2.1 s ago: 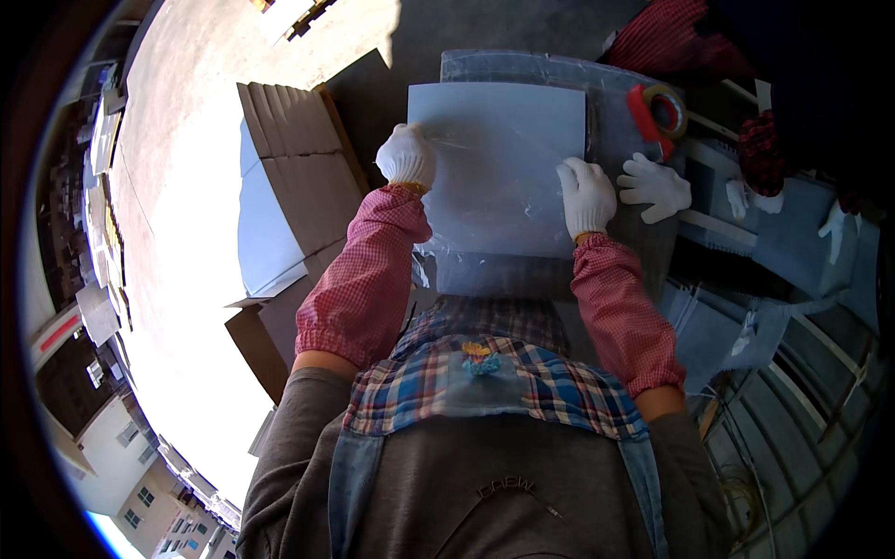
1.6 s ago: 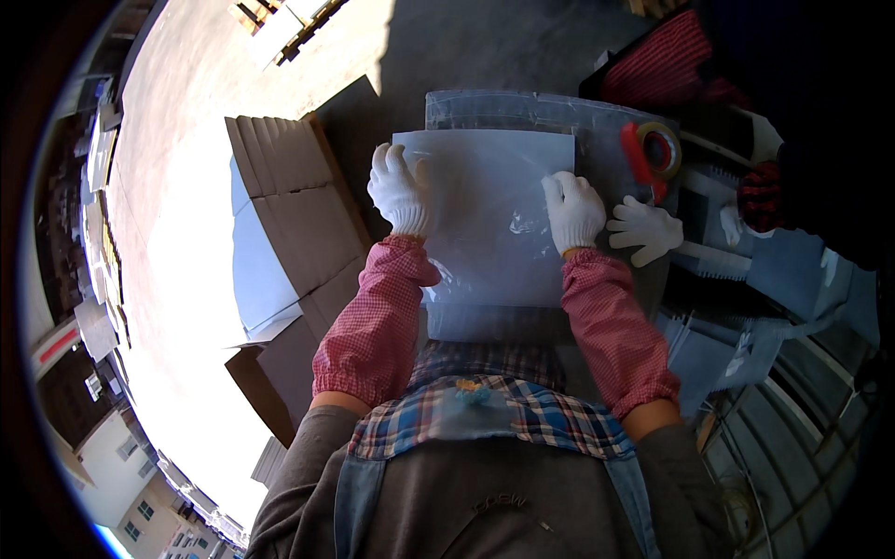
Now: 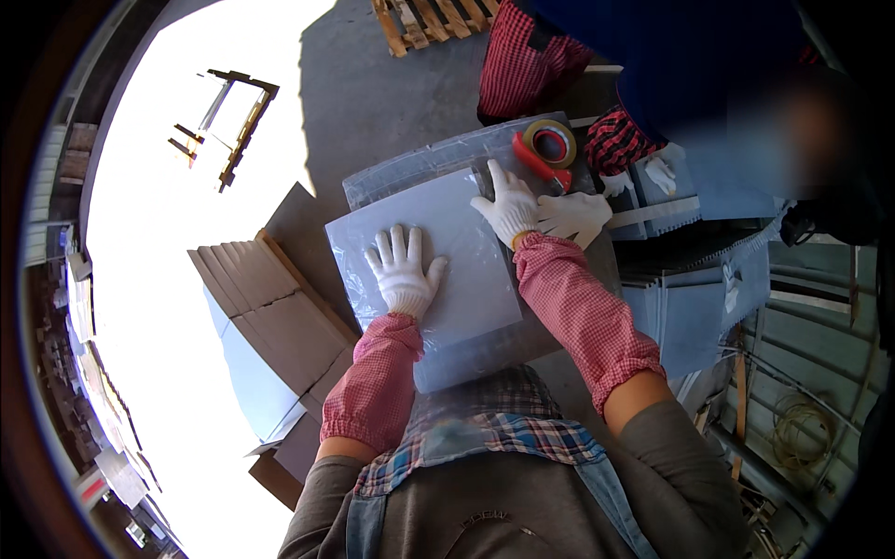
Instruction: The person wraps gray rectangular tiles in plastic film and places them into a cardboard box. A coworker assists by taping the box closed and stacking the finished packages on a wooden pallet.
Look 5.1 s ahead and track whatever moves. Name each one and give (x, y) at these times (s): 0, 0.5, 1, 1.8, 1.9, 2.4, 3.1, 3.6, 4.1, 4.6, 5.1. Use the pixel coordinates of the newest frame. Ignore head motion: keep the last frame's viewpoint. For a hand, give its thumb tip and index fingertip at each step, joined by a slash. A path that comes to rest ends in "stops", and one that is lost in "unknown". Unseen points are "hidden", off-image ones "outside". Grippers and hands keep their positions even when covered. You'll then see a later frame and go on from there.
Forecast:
left hand: (439, 260)/(413, 229) (439, 267)/(412, 235) (443, 262)/(416, 230) (440, 259)/(411, 229) (437, 258)/(410, 229) (427, 254)/(402, 225) (423, 254)/(400, 224) (415, 250)/(395, 220) (405, 251)/(387, 222) (400, 252)/(384, 223) (409, 256)/(392, 226)
right hand: (475, 199)/(491, 163) (466, 177)/(469, 160) (463, 278)/(459, 249) (526, 371)/(528, 348) (535, 368)/(540, 347) (553, 380)/(555, 368) (610, 371)/(615, 366) (625, 372)/(626, 371) (645, 361)/(644, 366) (652, 353)/(644, 367) (641, 352)/(636, 351)

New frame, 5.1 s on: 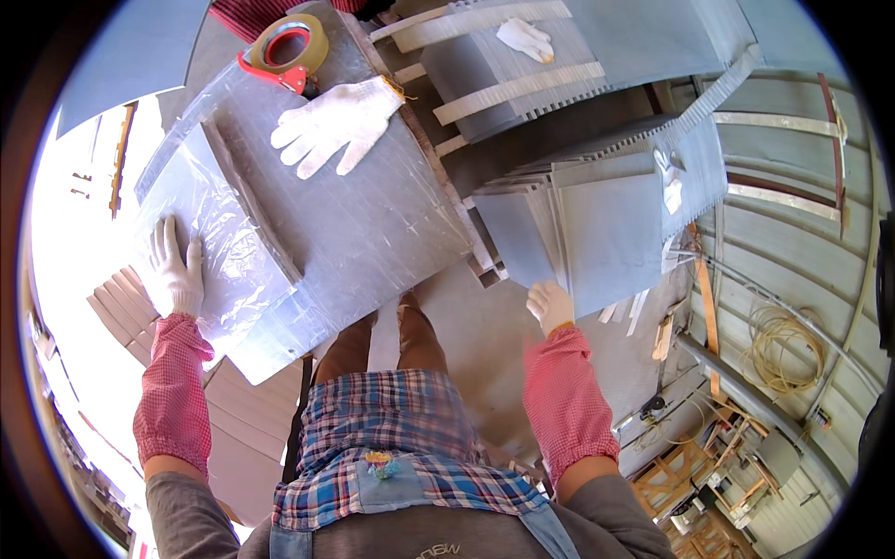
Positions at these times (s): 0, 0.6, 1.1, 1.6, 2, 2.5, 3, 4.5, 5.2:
stack of gray tiles with plastic film: (214, 235) (214, 235) (214, 235) (214, 235) (214, 235) (214, 235) (214, 235) (213, 237) (194, 261)
left hand: (189, 239)/(167, 215) (199, 241)/(172, 215) (199, 247)/(172, 218) (208, 239)/(175, 215) (211, 233)/(177, 214) (193, 243)/(166, 227) (174, 286)/(164, 270) (181, 305)/(203, 287) (167, 346)/(182, 331)
right hand: (547, 283)/(542, 282) (506, 212)/(510, 202) (505, 150)/(520, 127) (469, 143)/(485, 124) (201, 234)/(187, 212) (275, 260)/(250, 200) (292, 263)/(287, 202) (292, 281)/(312, 232) (301, 286)/(321, 229)

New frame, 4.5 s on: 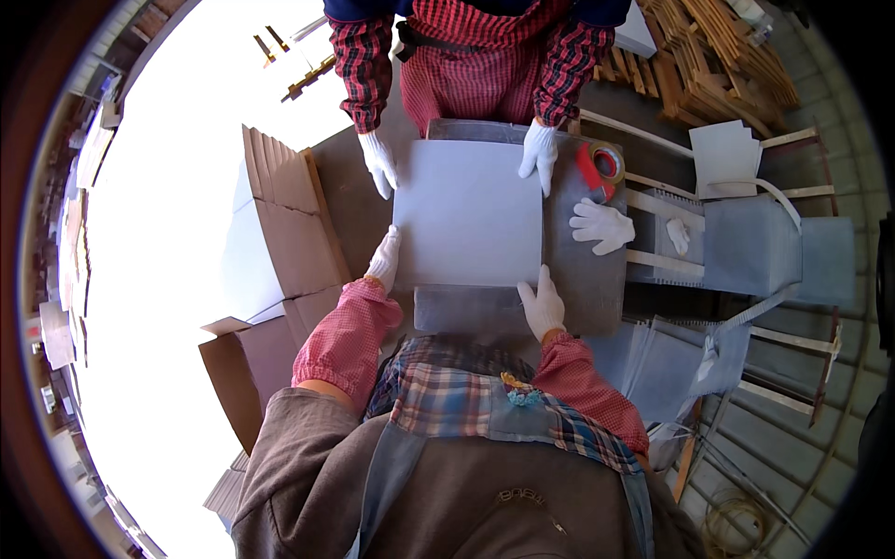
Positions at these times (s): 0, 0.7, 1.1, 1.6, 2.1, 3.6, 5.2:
stack of gray tiles with plastic film: (468, 214) (476, 219) (543, 195) (615, 226) (589, 218) (607, 203) (605, 196)
left hand: (391, 228)/(402, 232) (427, 247)/(420, 248) (569, 248)/(507, 233) (595, 248)/(607, 211) (576, 271)/(634, 260) (588, 272)/(632, 259) (575, 268)/(626, 257)
right hand: (522, 285)/(546, 268) (526, 292)/(551, 270) (517, 300)/(566, 253) (577, 283)/(626, 258) (634, 295)/(612, 270) (602, 284)/(637, 258) (575, 283)/(609, 274)

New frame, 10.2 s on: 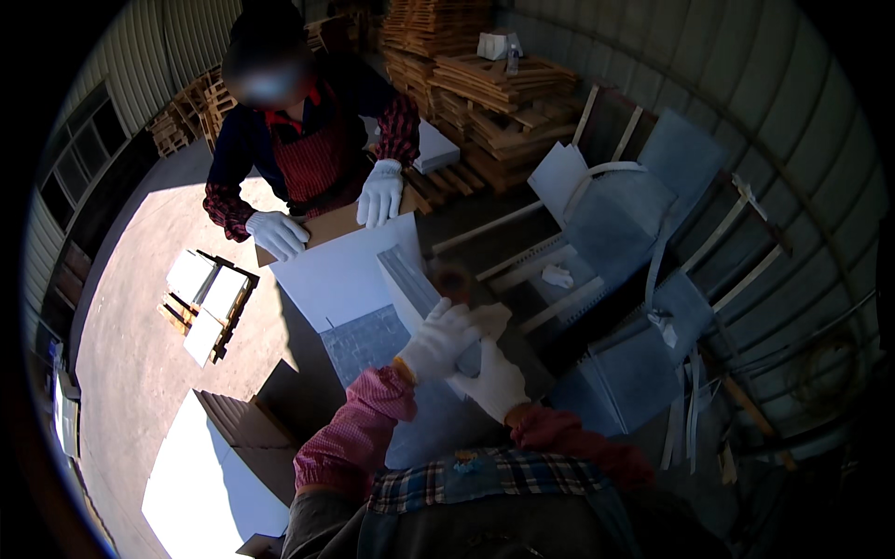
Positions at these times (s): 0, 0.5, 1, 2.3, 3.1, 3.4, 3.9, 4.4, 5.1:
stack of gray tiles with plastic film: (424, 307) (421, 306) (434, 315) (442, 288) (429, 309) (430, 308) (447, 320) (452, 344) hidden
left hand: (454, 365)/(481, 332) (453, 365)/(479, 333) (461, 363)/(479, 336) (480, 347)/(497, 311) (463, 361)/(480, 332) (460, 361)/(477, 332) (465, 355)/(485, 325) (411, 258)/(392, 229) (397, 147)/(343, 103)
right hand: (453, 375)/(483, 339) (451, 376)/(481, 340) (455, 380)/(481, 344) (464, 361)/(500, 328) (454, 377)/(486, 345) (453, 376)/(485, 347) (456, 374)/(486, 348) (463, 368)/(494, 346) (460, 372)/(477, 352)

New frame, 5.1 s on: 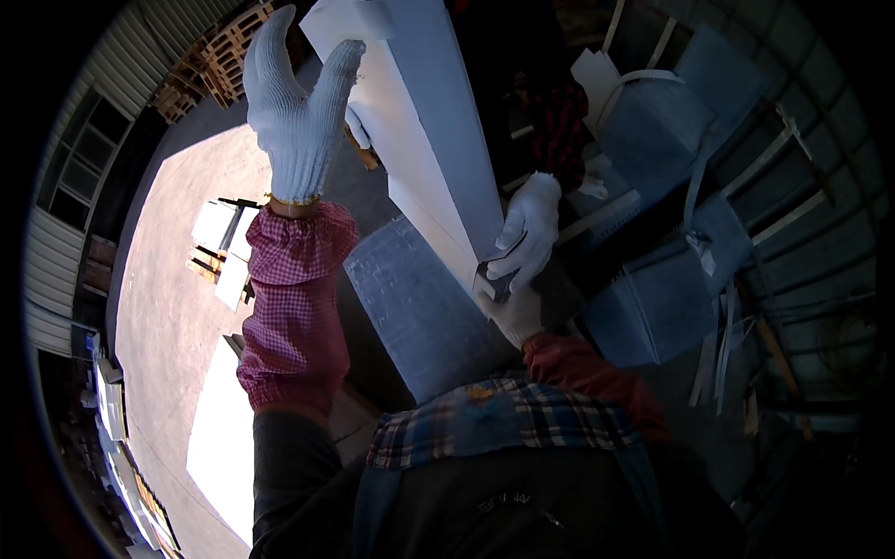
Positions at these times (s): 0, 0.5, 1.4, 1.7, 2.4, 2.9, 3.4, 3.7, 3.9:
white cardboard box: (427, 147) (463, 161) (472, 190) (460, 190) (453, 202) (459, 199) (465, 210) (434, 214) (466, 212)
left hand: (362, 48)/(295, 19) (406, 98)/(375, 31) (456, 225)/(449, 160) (445, 227)/(436, 175) (447, 230)/(443, 189) (458, 248)/(450, 218) (461, 254)/(453, 232) (434, 259)/(423, 230) (462, 260)/(460, 232)
right hand: (480, 293)/(500, 269) (486, 306)/(487, 295) (516, 272)/(514, 272) (514, 281)/(513, 282) (513, 281)/(517, 282) (518, 289)/(520, 287) (514, 292)/(517, 294) stops

